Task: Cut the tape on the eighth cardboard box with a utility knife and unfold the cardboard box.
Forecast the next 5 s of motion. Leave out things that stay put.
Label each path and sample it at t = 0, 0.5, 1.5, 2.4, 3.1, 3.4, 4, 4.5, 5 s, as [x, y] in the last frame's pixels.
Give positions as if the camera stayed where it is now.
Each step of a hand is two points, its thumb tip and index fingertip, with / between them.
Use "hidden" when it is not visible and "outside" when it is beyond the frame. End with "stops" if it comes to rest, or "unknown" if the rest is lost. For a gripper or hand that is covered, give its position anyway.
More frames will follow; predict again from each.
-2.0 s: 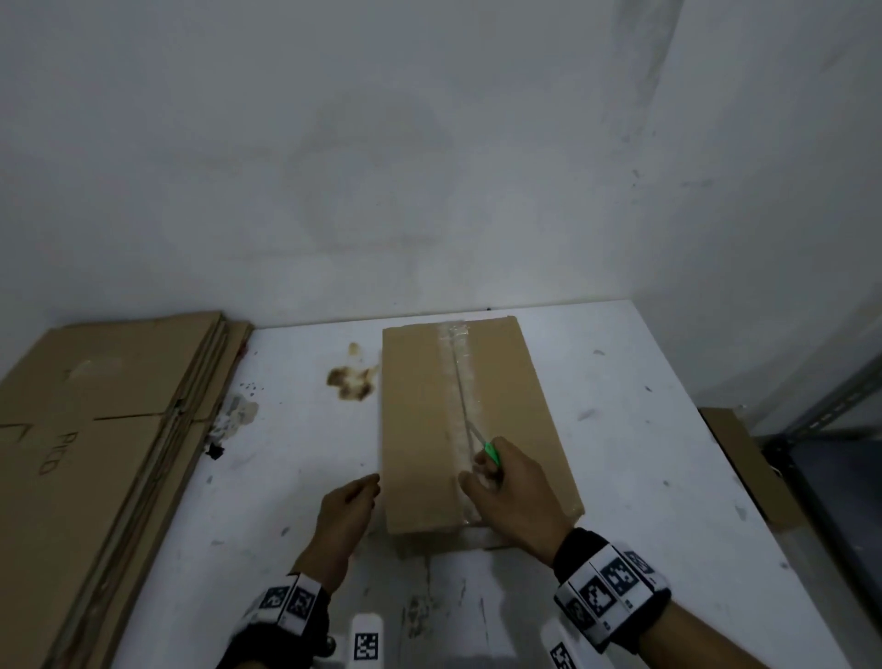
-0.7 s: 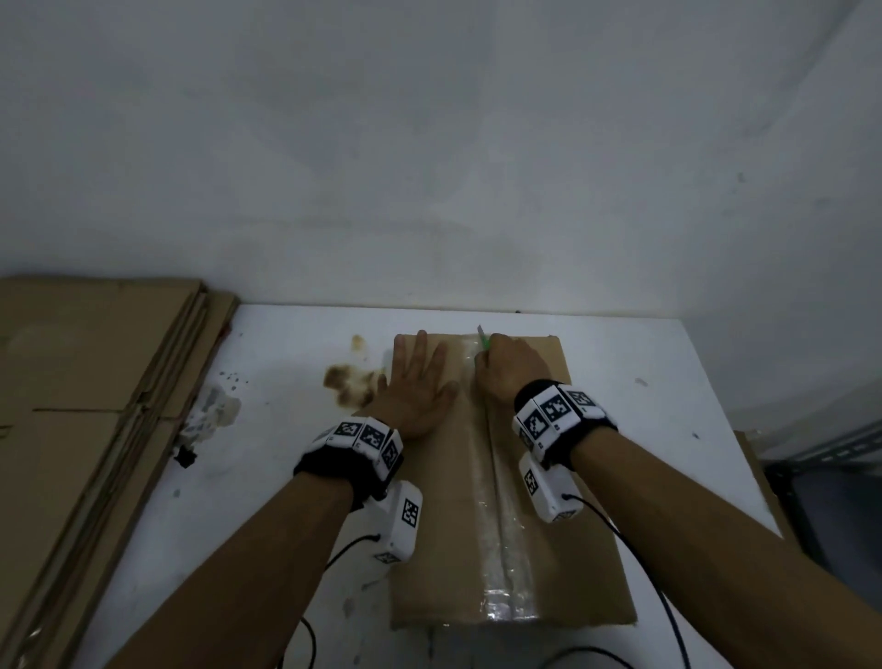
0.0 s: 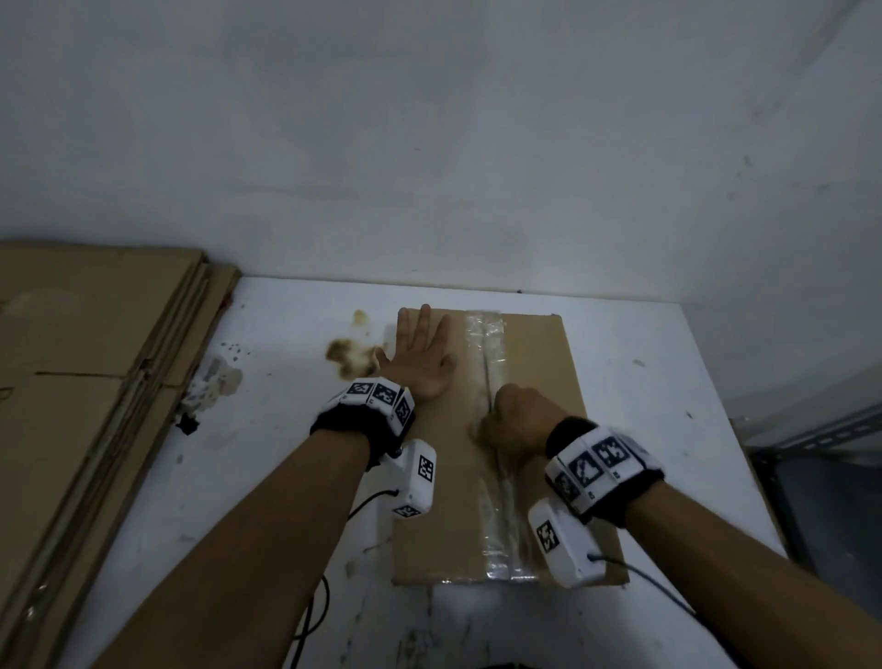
taped cardboard box with yellow printed interior: [496, 444] [496, 446] [508, 467] [501, 462] [516, 483] [501, 469] [447, 481] [447, 471] [439, 461]
green-handled utility knife: [489, 411] [519, 531] [566, 519] [538, 448] [600, 554] [611, 515] [615, 515] [589, 532] [608, 531]
left hand: [452, 358]/[444, 321] [451, 358]/[444, 321] [498, 486]/[468, 408] [516, 501]/[468, 415] [461, 593]/[504, 474] [494, 591]/[503, 471] [528, 526]/[492, 453] [546, 470]/[540, 441] [586, 447]/[561, 414]
right hand: [478, 416]/[500, 413] [513, 540]/[548, 564] [564, 525]/[583, 561] [506, 480]/[544, 447] [550, 603]/[585, 591] [565, 563]/[598, 549] [604, 523]/[602, 552] [582, 541]/[567, 562] [602, 552]/[587, 560]

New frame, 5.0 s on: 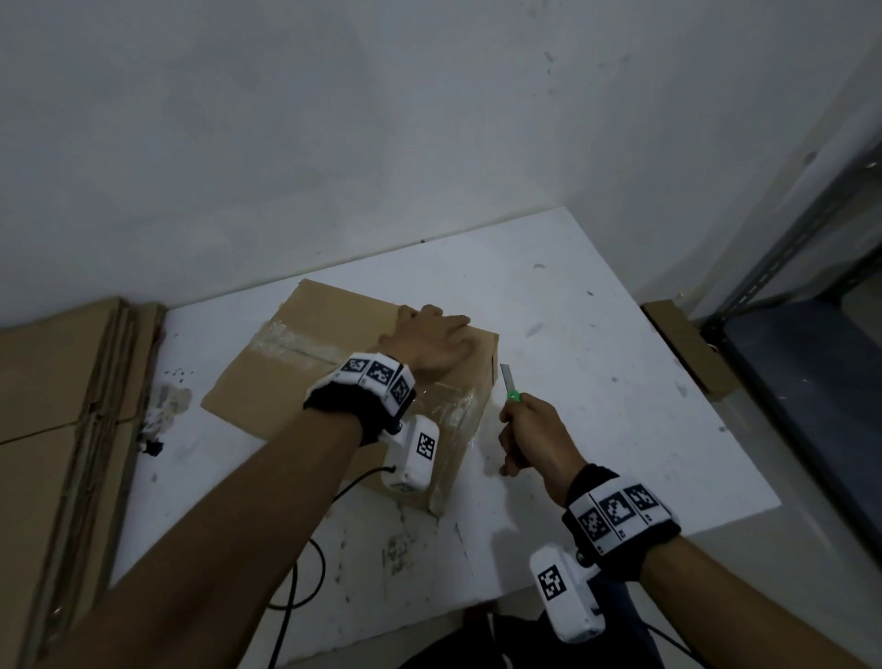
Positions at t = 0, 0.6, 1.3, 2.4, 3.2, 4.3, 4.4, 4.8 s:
taped cardboard box with yellow printed interior: [356, 386] [355, 379] [356, 379] [361, 382] [353, 387] [353, 362] [355, 368] [382, 348]
green-handled utility knife: [513, 395] [485, 405] [489, 402] [501, 434] [458, 438] [451, 393] [439, 384] [481, 303]
left hand: [479, 336]/[465, 323] [495, 343]/[464, 319] [488, 345]/[467, 313] [396, 501]/[430, 396] [403, 433]/[403, 390] [297, 364]/[248, 346] [296, 375]/[247, 365] [356, 414]/[349, 411]
right hand: [514, 413]/[502, 422] [488, 412]/[480, 434] [493, 425]/[487, 434] [509, 450]/[514, 461] [474, 459]/[470, 469] [410, 404]/[417, 403] [395, 399]/[403, 400] [457, 324]/[468, 325]

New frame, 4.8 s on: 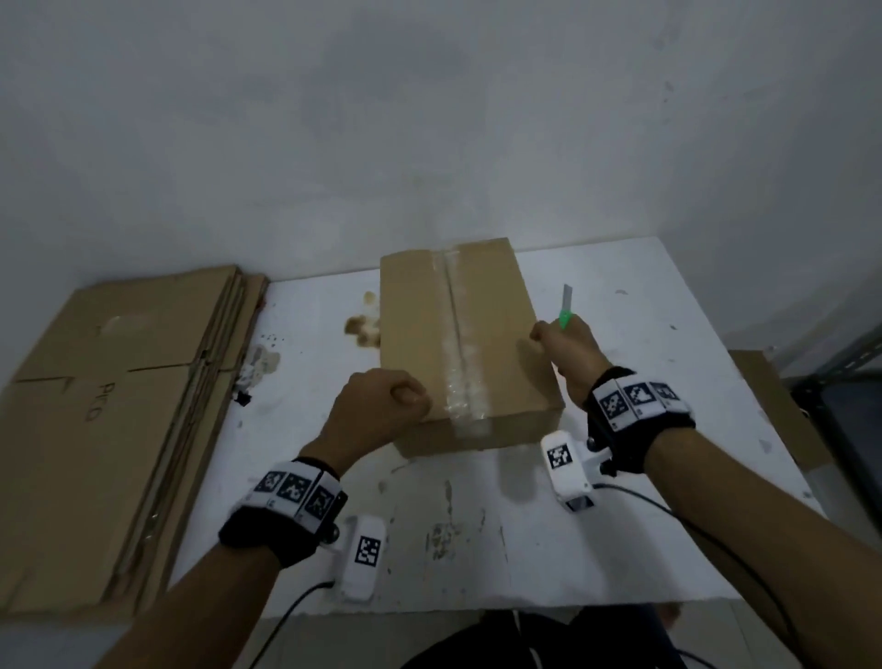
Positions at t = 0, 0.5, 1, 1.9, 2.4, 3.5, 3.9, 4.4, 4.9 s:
taped cardboard box with yellow printed interior: [462, 345] [462, 352] [434, 383] stops
green-handled utility knife: [564, 317] [587, 394] [567, 430] [550, 419] [534, 435] [541, 448] [492, 512] [586, 423] [626, 446]
left hand: [428, 401]/[422, 397] [455, 410]/[451, 377] [467, 406]/[492, 351] [474, 414]/[559, 359] [477, 417]/[557, 362] [443, 514]/[509, 411] [435, 515]/[498, 415] [443, 512]/[495, 402] [441, 511]/[497, 408]
right hand: [536, 334]/[547, 336] [546, 404]/[559, 403] [565, 425]/[548, 434] [549, 431]/[541, 450] [537, 454]/[534, 471] [545, 460]/[547, 480] [507, 525]/[512, 540] [592, 425]/[587, 451] [613, 452]/[636, 449]

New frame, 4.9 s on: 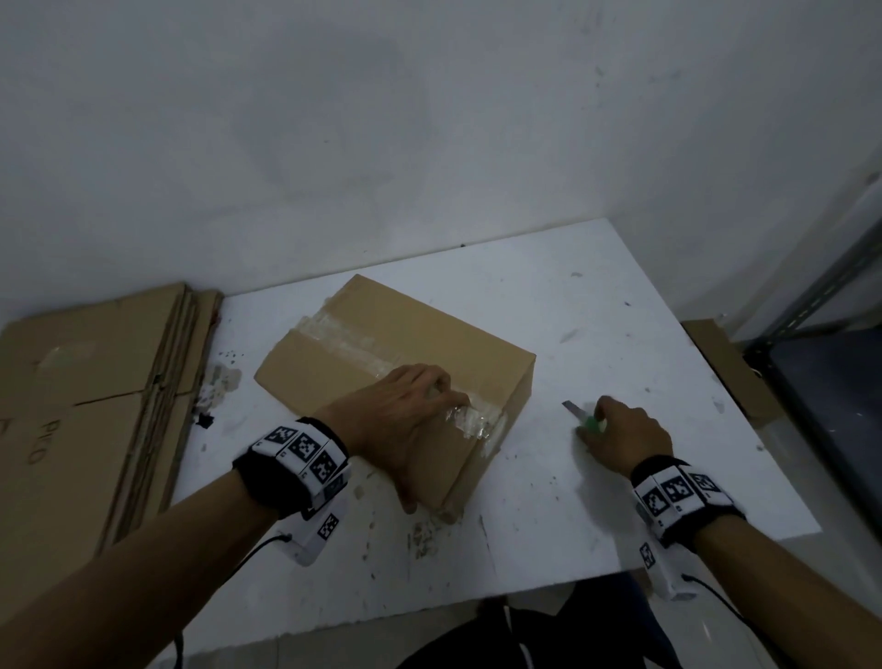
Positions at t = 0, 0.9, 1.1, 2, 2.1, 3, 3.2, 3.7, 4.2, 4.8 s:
taped cardboard box with yellow printed interior: [401, 386] [370, 393] [353, 404] [397, 385] [398, 380] [403, 385] [404, 388] [403, 391] [392, 399] [328, 304]
green-handled utility knife: [590, 422] hidden hidden hidden hidden [584, 444] stops
left hand: [416, 508]/[464, 400] [364, 466]/[341, 431] [306, 432]/[290, 437] [327, 381]/[311, 349] [342, 379]/[330, 329] [309, 288]/[292, 298] [310, 290]/[305, 308] [242, 379]/[258, 388] [220, 408]/[256, 405] [207, 408]/[235, 422]
right hand: [580, 429]/[602, 423] [434, 437]/[465, 370] [433, 418]/[460, 366] [473, 377]/[468, 346] [414, 420]/[408, 382] [455, 560]/[458, 501] [465, 579]/[443, 474] [316, 536]/[313, 424] [316, 499]/[293, 403] [378, 302]/[352, 304]

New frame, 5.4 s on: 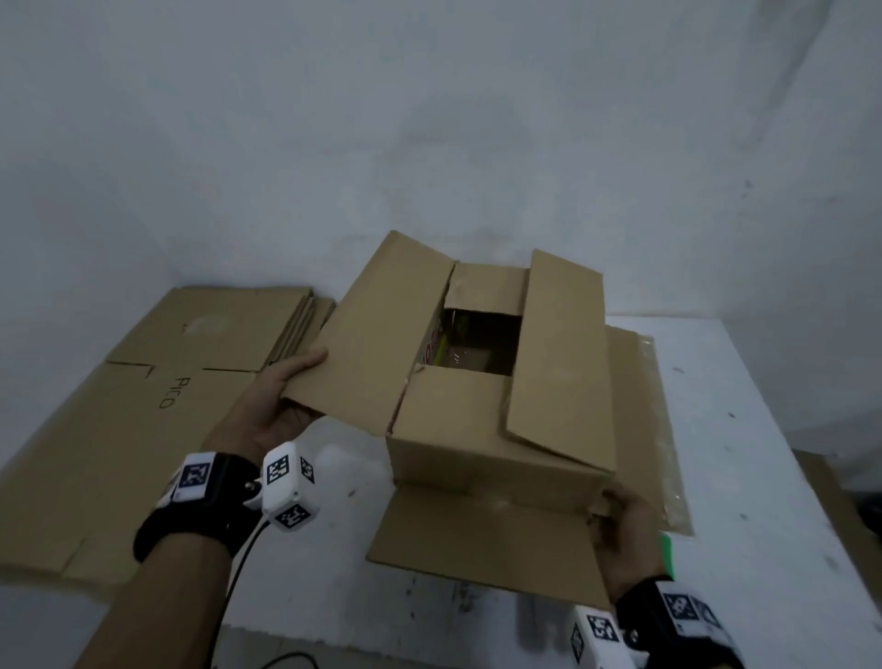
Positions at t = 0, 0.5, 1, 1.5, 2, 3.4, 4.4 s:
taped cardboard box with yellow printed interior: [482, 407] [520, 437] [520, 447] [519, 443] [526, 447] [505, 446] [502, 444]
left hand: [333, 354]/[353, 362] [376, 390]/[382, 397] [383, 430]/[383, 389] [524, 522]/[517, 428] [512, 516]/[502, 455] [443, 457]/[430, 421] [453, 506]/[434, 407]
right hand: [584, 489]/[587, 487] [637, 522]/[634, 525] [664, 500]/[681, 516] [527, 439]/[593, 394] [640, 419]/[653, 389] [574, 406]/[578, 417] [526, 338]/[536, 308]

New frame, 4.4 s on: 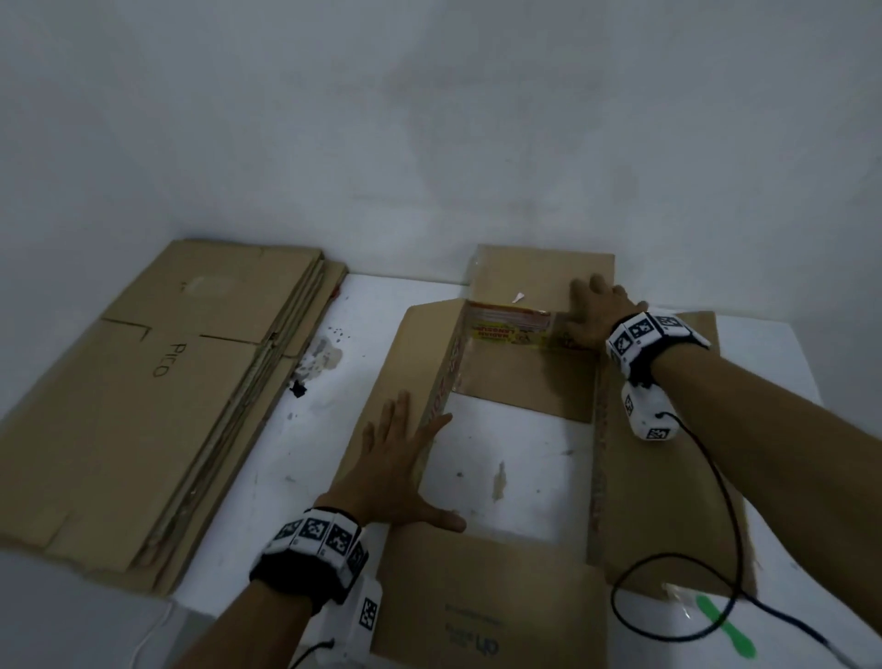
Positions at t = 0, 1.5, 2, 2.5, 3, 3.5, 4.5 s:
taped cardboard box with yellow printed interior: [521, 455] hidden hidden [340, 369] [372, 350] [346, 348] [370, 368]
right hand: [558, 332]/[574, 296] [562, 262]/[562, 253] [506, 384]/[549, 361] [499, 306]/[529, 283] [488, 263]/[516, 235] [527, 340]/[486, 356] [457, 485]/[486, 487]

